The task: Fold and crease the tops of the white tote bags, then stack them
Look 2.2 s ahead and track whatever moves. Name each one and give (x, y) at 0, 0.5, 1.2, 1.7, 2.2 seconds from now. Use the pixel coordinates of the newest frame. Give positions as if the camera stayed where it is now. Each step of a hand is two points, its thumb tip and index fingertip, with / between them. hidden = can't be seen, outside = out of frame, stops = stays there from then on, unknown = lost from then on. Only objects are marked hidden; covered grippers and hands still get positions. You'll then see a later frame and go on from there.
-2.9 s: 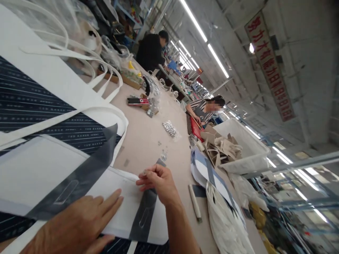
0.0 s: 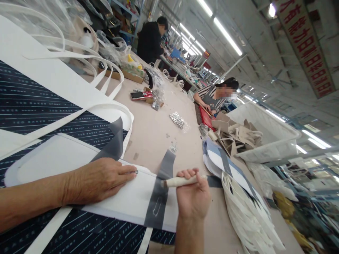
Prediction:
white and navy tote bag panel: (103, 189) (97, 188) (93, 189) (96, 186) (94, 188)
white-handled hand tool: (183, 181) (155, 173) (153, 173) (152, 171) (131, 167)
left hand: (121, 179)/(136, 177) (124, 181)/(134, 178) (124, 185)/(134, 180) (124, 182)/(132, 181) (125, 185)/(129, 183)
right hand: (198, 172)/(197, 172) (177, 159)/(172, 166) (176, 161)/(169, 167) (175, 159)/(166, 162) (129, 156)/(124, 164)

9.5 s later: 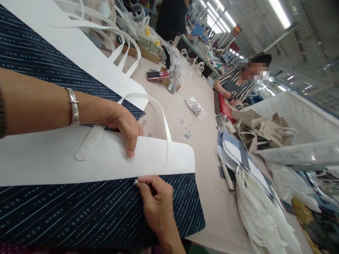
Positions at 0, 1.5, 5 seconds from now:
white and navy tote bag panel: (101, 183) (104, 184) (105, 178)
small metal clasp: (136, 181) (132, 179) (147, 157)
right hand: (140, 183)/(134, 184) (137, 175)/(137, 183) (152, 157)/(151, 161)

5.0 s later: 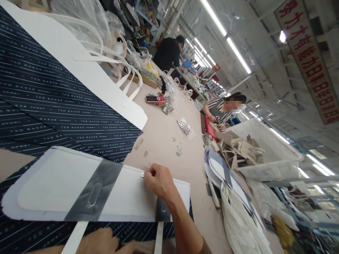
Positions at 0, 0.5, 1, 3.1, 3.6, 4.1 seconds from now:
white and navy tote bag panel: (101, 198) (115, 195) (127, 193) (103, 199) (103, 197) (103, 195)
white-handled hand tool: (213, 193) (213, 193) (212, 190) (160, 172) (142, 160) (144, 167)
right hand: (148, 175)/(147, 179) (181, 168)/(178, 169) (212, 187)/(211, 182) (166, 159)/(156, 165) (132, 148)/(126, 156) (137, 154)/(131, 161)

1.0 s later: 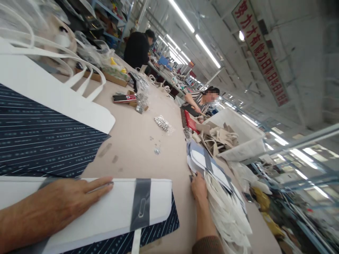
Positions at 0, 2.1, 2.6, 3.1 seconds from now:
white and navy tote bag panel: (90, 212) (50, 230) (51, 228) (52, 225)
white-handled hand tool: (195, 181) (109, 175) (71, 171) (74, 179)
left hand: (76, 190)/(106, 190) (92, 199)/(105, 198) unknown
right hand: (194, 178)/(193, 173) (127, 162)/(116, 171) (78, 158)/(74, 169) (86, 164)/(81, 174)

